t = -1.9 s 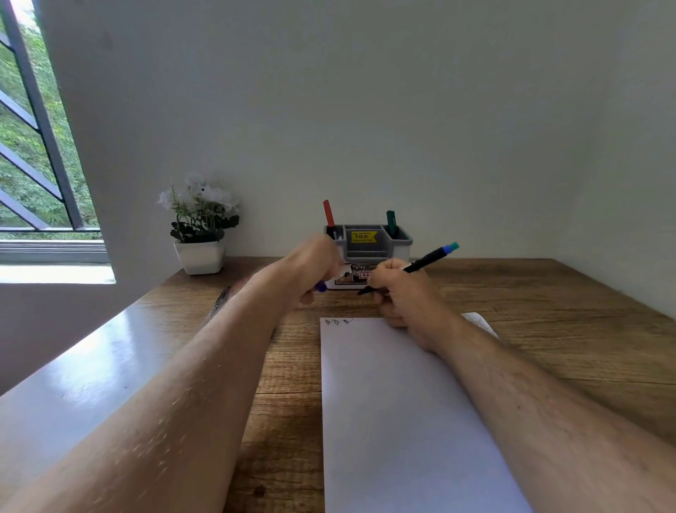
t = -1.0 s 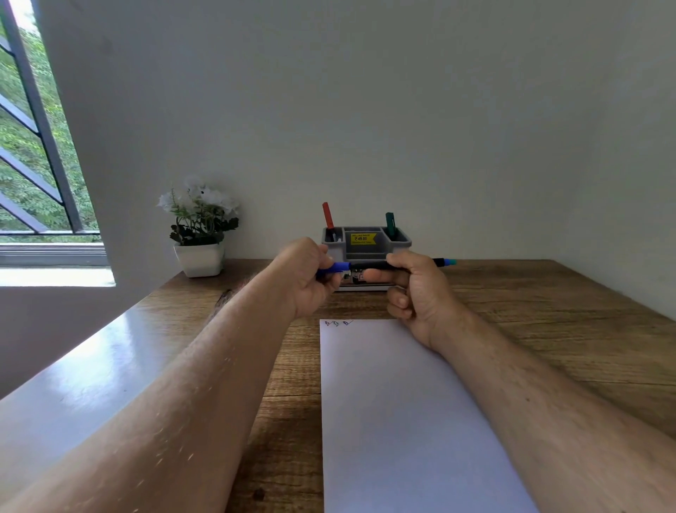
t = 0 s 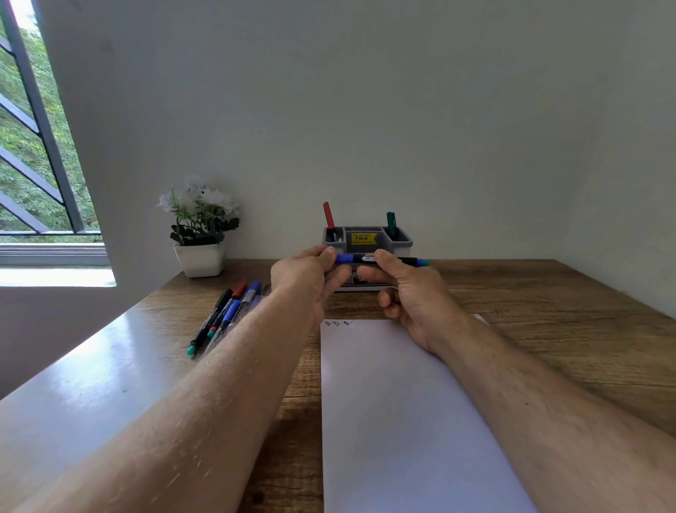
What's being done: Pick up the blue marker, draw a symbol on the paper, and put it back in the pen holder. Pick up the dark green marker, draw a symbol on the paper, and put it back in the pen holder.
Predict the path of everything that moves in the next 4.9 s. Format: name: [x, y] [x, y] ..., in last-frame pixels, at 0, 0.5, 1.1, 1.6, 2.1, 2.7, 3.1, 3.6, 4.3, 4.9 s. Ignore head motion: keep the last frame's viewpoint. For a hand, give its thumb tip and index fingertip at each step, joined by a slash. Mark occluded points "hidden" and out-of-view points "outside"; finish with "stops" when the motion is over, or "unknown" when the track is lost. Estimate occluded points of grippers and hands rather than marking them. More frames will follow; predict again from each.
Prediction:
blue marker with thin black barrel: [374, 259] [376, 257] [378, 252] [329, 204] [329, 219] stops
blue marker cap: [341, 258] [342, 255] [338, 243] [307, 164] [322, 202] [329, 211] stops
dark green marker with thin black barrel: hidden hidden [272, 315] [272, 315] [272, 315] [272, 315] [272, 315] hidden hidden [321, 275]
dark green marker cap: hidden hidden [278, 291] hidden hidden hidden hidden hidden hidden [316, 236]
left hand: [334, 256]/[331, 251] [338, 254]/[333, 243] [354, 240]/[327, 223] [314, 175]/[296, 125] [322, 215]/[313, 178] [322, 216]/[312, 209] [303, 286]/[286, 273] [279, 277]/[281, 273] [302, 289]/[297, 280] [327, 250]/[314, 226]
right hand: [375, 253]/[367, 261] [378, 249]/[370, 262] [364, 261]/[355, 278] [354, 278]/[351, 291] [352, 279]/[348, 291] stops

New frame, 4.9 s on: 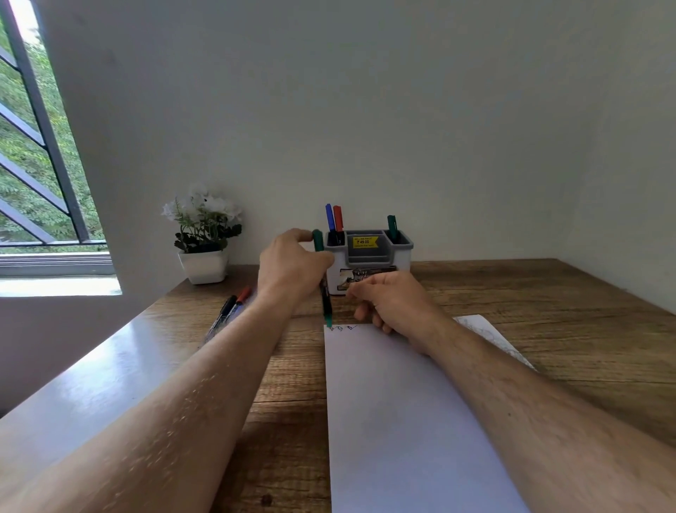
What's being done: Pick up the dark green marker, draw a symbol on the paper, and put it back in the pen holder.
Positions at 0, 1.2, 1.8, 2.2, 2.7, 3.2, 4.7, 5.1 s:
dark green marker with thin black barrel: [323, 279] [368, 276] [388, 278] [384, 275] [402, 271] [400, 281] [392, 284] [398, 282]
dark green marker cap: [318, 241] [351, 257] [324, 244] hidden hidden hidden hidden hidden
left hand: [329, 254]/[315, 231] [347, 244]/[347, 238] [309, 244]/[323, 236] [352, 318]/[351, 308] [350, 333]/[349, 321] [347, 333]/[349, 321] [346, 334]/[347, 321] [347, 328]/[352, 318]
right hand: [353, 281]/[346, 295] [357, 254]/[361, 290] [376, 262]/[365, 278] [377, 262]/[360, 255] [363, 265]/[362, 274] [360, 303]/[371, 308] [356, 307]/[373, 313] [364, 299]/[379, 306]

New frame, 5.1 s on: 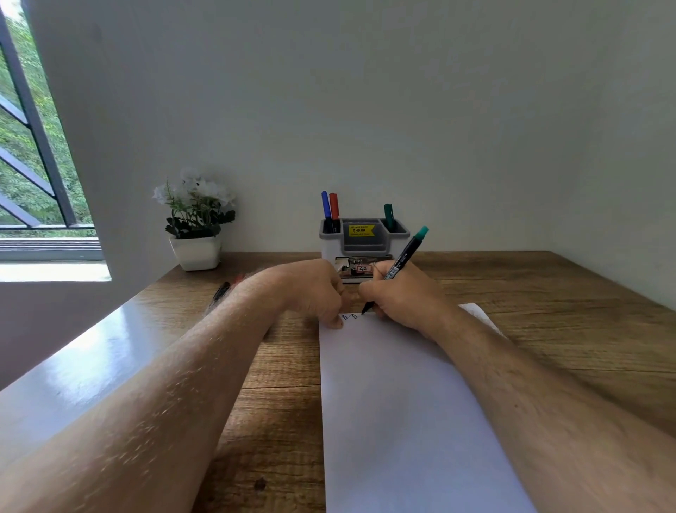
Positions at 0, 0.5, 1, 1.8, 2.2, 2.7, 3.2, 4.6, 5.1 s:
dark green marker with thin black barrel: [395, 270] [403, 262] [398, 258] [386, 256] [376, 253] [383, 246] [386, 240] [388, 211] [384, 217]
dark green marker cap: hidden [327, 274] [340, 257] [346, 257] [349, 253] [354, 244] [357, 234] [386, 196] [382, 206]
left hand: [342, 316]/[347, 306] [336, 262]/[346, 251] [332, 251]/[338, 249] [342, 248]/[338, 251] [339, 251]/[333, 251] [348, 247]/[340, 240] [360, 236]/[343, 226] [394, 199]/[382, 181] [334, 198]/[333, 193]
right hand: [360, 287]/[374, 294] [394, 257]/[383, 262] [401, 253]/[396, 259] [385, 252]/[387, 257] [382, 255]/[378, 255] [388, 245]/[387, 249] [393, 241]/[389, 251] [368, 268]/[364, 273] [365, 268]/[364, 275]

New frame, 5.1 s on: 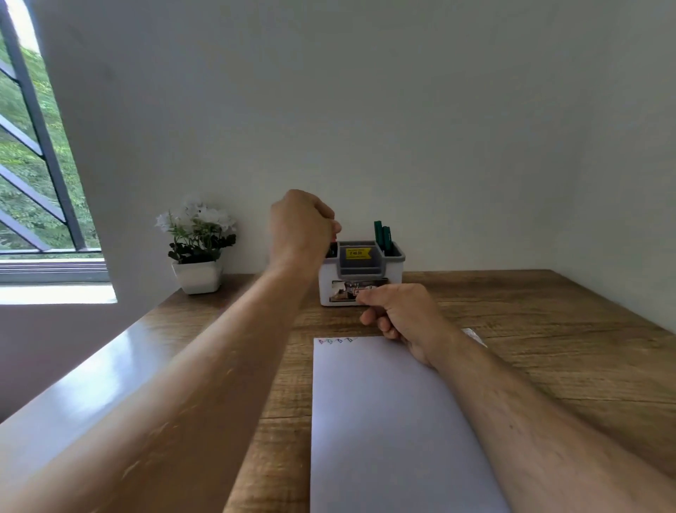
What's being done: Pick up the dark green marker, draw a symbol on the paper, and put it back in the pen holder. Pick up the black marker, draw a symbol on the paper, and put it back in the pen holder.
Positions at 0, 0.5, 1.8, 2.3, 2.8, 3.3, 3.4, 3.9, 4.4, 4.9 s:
black marker with thick white barrel: hidden hidden [292, 333] [360, 306] [377, 315] [370, 310] [369, 310] [377, 313] [385, 302] [370, 266]
black marker cap: hidden hidden hidden [330, 270] [346, 286] [345, 283] [345, 283] [322, 263] hidden hidden
left hand: [329, 225]/[328, 220] [275, 297]/[271, 287] [310, 286]/[301, 279] [349, 273]/[334, 266] [347, 265]/[342, 273] [352, 266]/[350, 270] [351, 265]/[349, 269] [320, 252]/[321, 257] [345, 329]/[343, 320] [344, 351]/[350, 337]
right hand: [361, 293]/[361, 300] [357, 296]/[357, 302] [355, 296]/[355, 302] [354, 269]/[349, 302] [355, 285]/[353, 311] [350, 277]/[354, 313] [350, 276]/[355, 315] [355, 269]/[365, 311] [377, 274]/[352, 288] [368, 279]/[358, 272]

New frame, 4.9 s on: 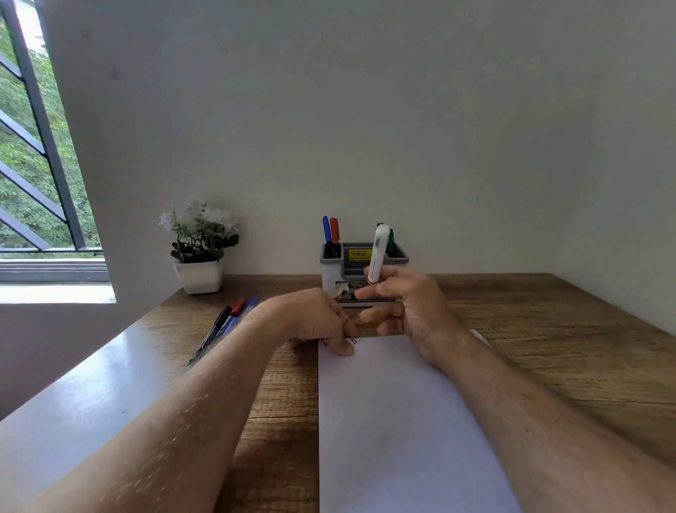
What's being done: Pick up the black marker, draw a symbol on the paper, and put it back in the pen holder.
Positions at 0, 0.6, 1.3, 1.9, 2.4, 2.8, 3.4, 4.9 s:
black marker with thick white barrel: [376, 264] [397, 298] [397, 302] [395, 302] [412, 284] [399, 273] [384, 263] [365, 279]
black marker cap: hidden hidden hidden hidden hidden [323, 267] [345, 261] [334, 264]
left hand: [348, 350]/[355, 337] [350, 352]/[356, 339] [351, 351]/[355, 338] [352, 352]/[356, 337] [348, 295]/[346, 301] [324, 256]/[339, 248] [339, 248]/[338, 249] [335, 259]/[326, 251]
right hand: [374, 279]/[363, 272] [365, 314]/[378, 316] [366, 317]/[382, 319] [363, 319]/[379, 320] [375, 293]/[384, 302] [398, 264]/[379, 268] [391, 256]/[383, 258] [366, 272]/[364, 283]

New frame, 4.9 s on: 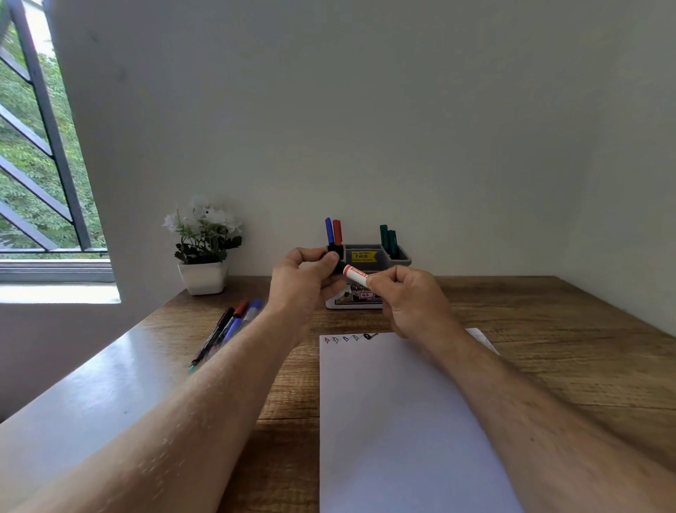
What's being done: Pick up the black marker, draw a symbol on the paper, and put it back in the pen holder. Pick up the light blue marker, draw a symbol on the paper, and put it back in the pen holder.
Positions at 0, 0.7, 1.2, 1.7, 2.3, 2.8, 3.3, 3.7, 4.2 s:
black marker with thick white barrel: [367, 280] [342, 227] [346, 204] [359, 221] [357, 241] stops
black marker cap: [336, 265] [326, 201] [338, 179] [359, 197] [356, 220] stops
blue-capped marker with teal end: hidden hidden hidden hidden hidden [250, 354] [272, 352] [294, 347] [298, 346]
left hand: [337, 261]/[328, 252] [345, 218]/[319, 185] [349, 194]/[335, 165] [363, 213]/[361, 184] [359, 232]/[350, 202] [314, 250]/[303, 252] [277, 309]/[268, 299] [304, 291]/[298, 282] [305, 303]/[296, 294]
right hand: [368, 273]/[366, 285] [391, 284]/[386, 278] [372, 296]/[365, 291] [368, 299]/[363, 292] [366, 301]/[363, 292] stops

